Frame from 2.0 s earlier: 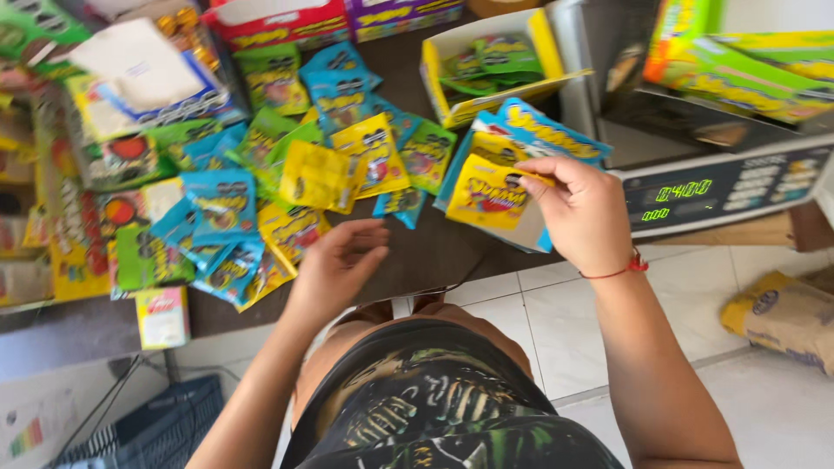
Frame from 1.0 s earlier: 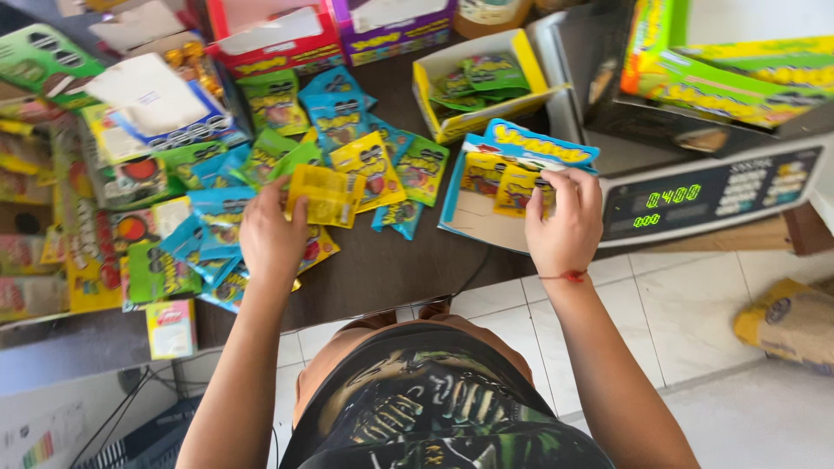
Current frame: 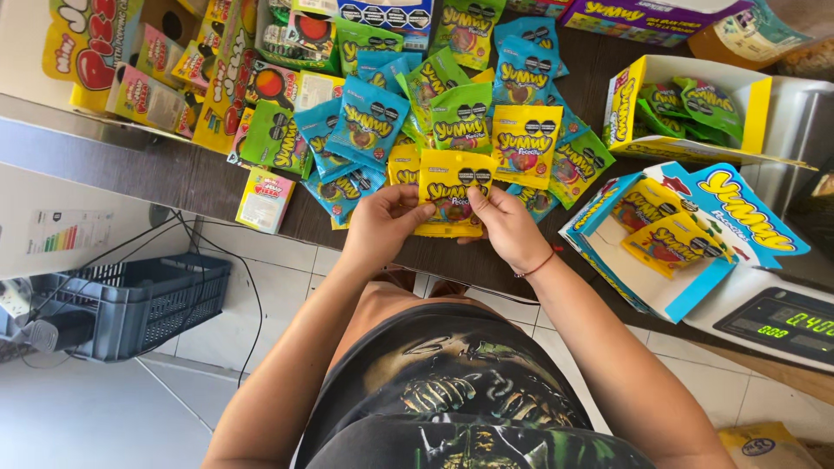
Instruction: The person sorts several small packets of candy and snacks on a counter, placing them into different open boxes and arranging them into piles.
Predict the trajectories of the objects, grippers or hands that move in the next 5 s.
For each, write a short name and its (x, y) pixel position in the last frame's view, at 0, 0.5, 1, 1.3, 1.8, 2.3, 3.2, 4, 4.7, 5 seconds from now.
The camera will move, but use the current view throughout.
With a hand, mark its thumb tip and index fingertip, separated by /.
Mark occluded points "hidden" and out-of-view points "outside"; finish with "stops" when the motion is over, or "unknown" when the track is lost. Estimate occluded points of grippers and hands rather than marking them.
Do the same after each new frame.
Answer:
yellow Yummy packet: (453, 193) (708, 227) (673, 221) (703, 223) (703, 223) (703, 223) hidden hidden hidden hidden
yellow Yummy packet: (525, 145) (525, 145) (525, 145) (525, 145) (531, 146) (659, 251) (642, 236) (648, 259) stops
yellow Yummy packet: hidden hidden hidden hidden hidden hidden hidden (471, 146) (498, 161) (525, 187)
yellow Yummy packet: (405, 167) (405, 167) (423, 182) (406, 175) stops
green Yummy packet: (460, 120) (460, 120) (460, 120) (483, 121) (474, 125) (483, 126) (499, 193) stops
left hand: (428, 210)/(421, 195) (530, 218)/(541, 190) (450, 193)/(444, 172) (500, 183)/(502, 164) (473, 159)/(485, 148) (473, 171)/(490, 154) (488, 157)/(502, 149) (462, 187)/(466, 164) (489, 165)/(465, 152) (508, 179)/(530, 181)
right hand: (471, 187)/(455, 203) (739, 212)/(751, 203) (681, 227)/(693, 218) (639, 204)/(648, 196) (545, 150)/(580, 109) (698, 274)/(735, 251) (636, 232)/(641, 226) (486, 146)/(493, 122) (497, 182)/(524, 161) (550, 190)/(552, 182)

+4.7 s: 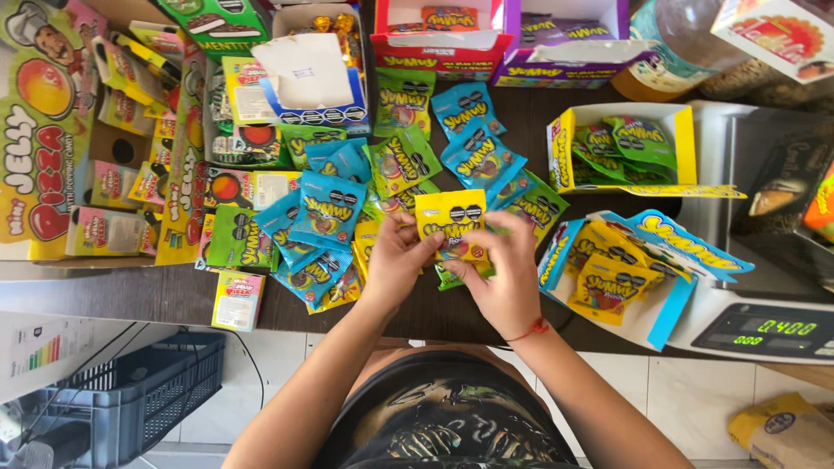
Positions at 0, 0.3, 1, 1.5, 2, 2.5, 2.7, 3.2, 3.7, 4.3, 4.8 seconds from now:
blue Yummy display box: (632, 274) (632, 274) (632, 274) (643, 275) (635, 267) (638, 268) (633, 268) (633, 268) (633, 268) (620, 261) (625, 261)
yellow Yummy packet: (451, 227) (479, 252) (623, 267) (598, 264) (597, 258) (593, 273) (592, 266) (592, 266) hidden hidden hidden
yellow Yummy packet: (369, 241) (369, 241) (369, 241) (369, 241) (369, 241) (369, 241) (369, 241) (389, 242) (530, 225) (614, 289) (623, 287)
left hand: (443, 234)/(419, 222) (456, 259)/(477, 258) (606, 281)/(639, 269) (578, 277)/(592, 270) (586, 328)/(599, 301) (582, 319)/(588, 299) (545, 312)/(555, 287) (371, 289)/(357, 268) (424, 283)/(414, 259) (595, 337)/(601, 312) (573, 320)/(599, 302)
right hand: (449, 257)/(469, 236) (501, 255)/(502, 246) (664, 282)/(672, 269) (646, 278)/(659, 261) (656, 280)/(662, 280) (672, 287)/(687, 279) (604, 297)/(605, 289) (391, 266)/(402, 216) (535, 252)/(550, 219) (658, 303)/(668, 284) (664, 283)/(665, 267)

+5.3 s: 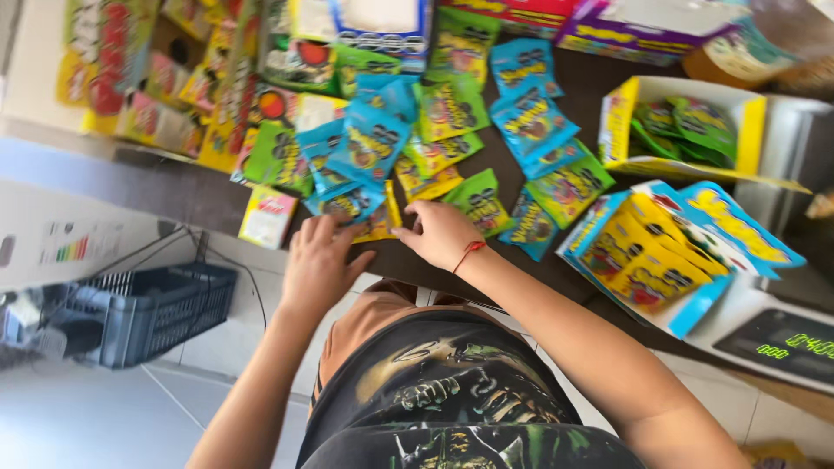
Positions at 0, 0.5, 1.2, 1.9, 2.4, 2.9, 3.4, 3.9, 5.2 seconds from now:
yellow Yummy packet: (378, 219) (437, 183) (652, 235) (634, 241) (632, 247) (632, 247) (632, 247) hidden hidden
yellow Yummy packet: (431, 182) (431, 182) (431, 182) (431, 182) (426, 181) (433, 189) (503, 196) (667, 279) (661, 281)
left hand: (368, 257)/(360, 232) (406, 229)/(388, 212) (661, 205)/(657, 209) (585, 200)/(588, 190) (399, 214)/(395, 190) (421, 197)/(406, 183) (491, 218)/(485, 188) (646, 263)/(651, 247) (353, 165)/(337, 141)
right hand: (399, 234)/(407, 214) (462, 194)/(461, 196) (679, 260)/(694, 255) (661, 254)/(699, 244) (450, 202)/(451, 190) (435, 222)/(438, 213) (527, 207)/(550, 174) (700, 297)/(735, 279) (375, 193)/(353, 150)

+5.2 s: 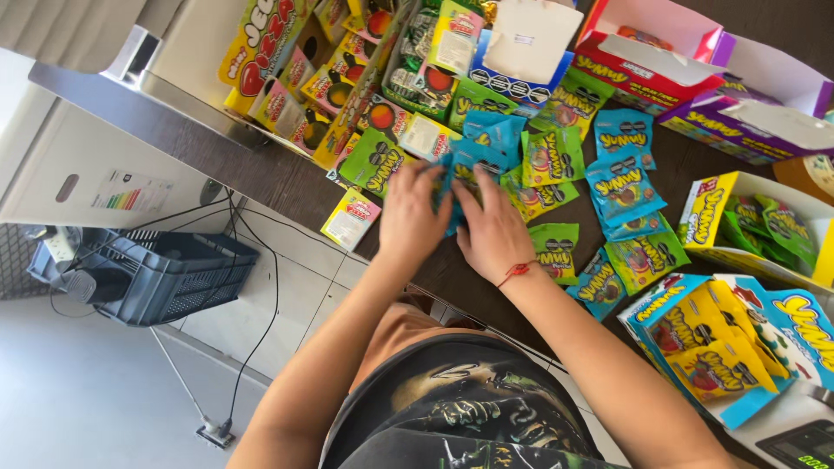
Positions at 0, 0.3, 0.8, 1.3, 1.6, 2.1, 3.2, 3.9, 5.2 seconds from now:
blue Yummy packet: (467, 167) (505, 186) (515, 195) (533, 200) (513, 206) (513, 206) hidden hidden hidden
blue Yummy packet: (622, 188) (622, 188) (622, 188) (622, 188) (622, 188) (622, 188) (601, 162) (509, 136) (509, 136)
blue Yummy packet: (624, 135) (624, 135) (624, 135) (624, 135) (624, 135) (624, 135) (624, 135) (624, 135) (590, 211)
green Yummy packet: (572, 103) (572, 103) (572, 103) (572, 103) (572, 103) (572, 103) (572, 103) (572, 103) (601, 167)
green Yummy packet: (554, 251) (554, 251) (554, 251) (554, 251) (554, 251) (554, 251) (541, 228) hidden hidden
blue Yummy packet: (636, 225) (636, 225) (636, 225) (636, 225) (636, 225) (636, 225) (569, 208) hidden hidden
blue Yummy packet: hidden hidden (476, 213) (470, 199) (467, 192) (470, 191) (467, 194) hidden hidden
left hand: (448, 195)/(441, 170) (484, 235)/(486, 203) (478, 248)/(475, 204) (471, 237)/(455, 184) (472, 241)/(474, 203) (490, 243)/(498, 217) (530, 253)/(555, 209) (465, 204)/(456, 150) (572, 216)/(588, 184)
right hand: (463, 225)/(457, 182) (489, 246)/(491, 195) (494, 238)/(499, 202) (540, 218)/(539, 194) (533, 243)/(545, 204) (558, 269)/(593, 233) (584, 224)/(594, 196) (471, 205)/(483, 170) (579, 235)/(592, 213)

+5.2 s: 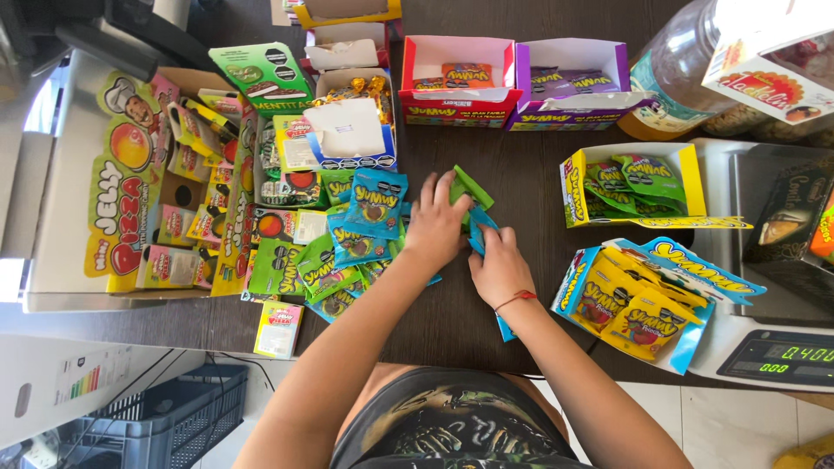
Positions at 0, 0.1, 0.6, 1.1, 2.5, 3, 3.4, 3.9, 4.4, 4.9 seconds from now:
blue Yummy display box: (645, 302) (645, 302) (645, 302) (645, 302) (631, 305) (477, 235) (509, 195) (512, 188) (519, 184) (519, 184)
red Yummy display box: (459, 81) (459, 81) (459, 81) (459, 81) (459, 81) (459, 81) (459, 81) (459, 81) (458, 72) (454, 42)
purple Yummy display box: (573, 86) (573, 86) (573, 86) (573, 86) (573, 86) (573, 86) (573, 86) (573, 86) (569, 81) (568, 53)
blue Yummy packet: (506, 326) (506, 326) (506, 326) (495, 281) (449, 276) stops
left hand: (465, 241)/(462, 210) (465, 230)/(462, 210) (328, 269)/(311, 226) (442, 283)/(435, 250) (577, 269)/(567, 241) (430, 250)/(440, 243) (513, 313)/(479, 242) (453, 208)/(457, 185) (442, 116)/(458, 69) (459, 75)/(465, 72)
right hand: (476, 256)/(480, 230) (478, 260)/(482, 232) (363, 277)/(355, 229) (479, 289)/(496, 249) (569, 344)/(561, 337) (504, 318)/(504, 324) (549, 205)/(539, 201) (534, 246)/(545, 231) (579, 129)/(576, 81) (559, 77)/(550, 67)

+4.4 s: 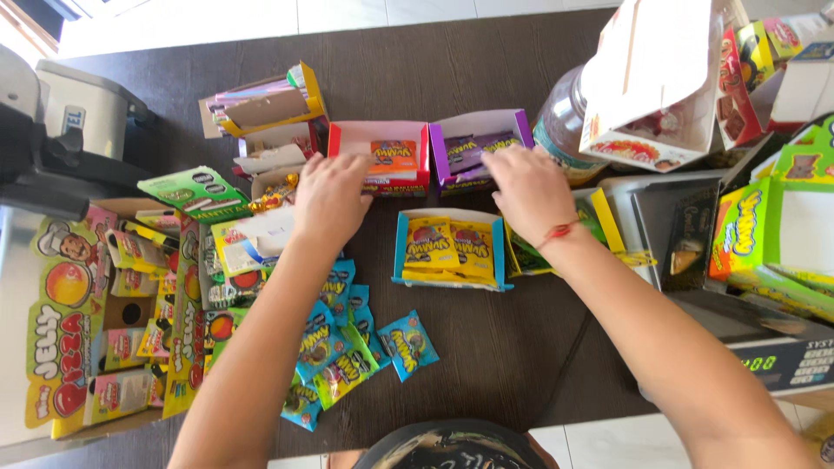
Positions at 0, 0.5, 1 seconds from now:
red Yummy display box: (379, 156) (375, 128) (395, 102)
purple Yummy display box: (482, 147) (480, 119) (489, 79)
left hand: (370, 199)/(375, 159) (382, 158)/(387, 155) (396, 115)/(401, 128)
right hand: (493, 194)/(479, 156) (471, 148)/(462, 140) (489, 91)/(490, 100)

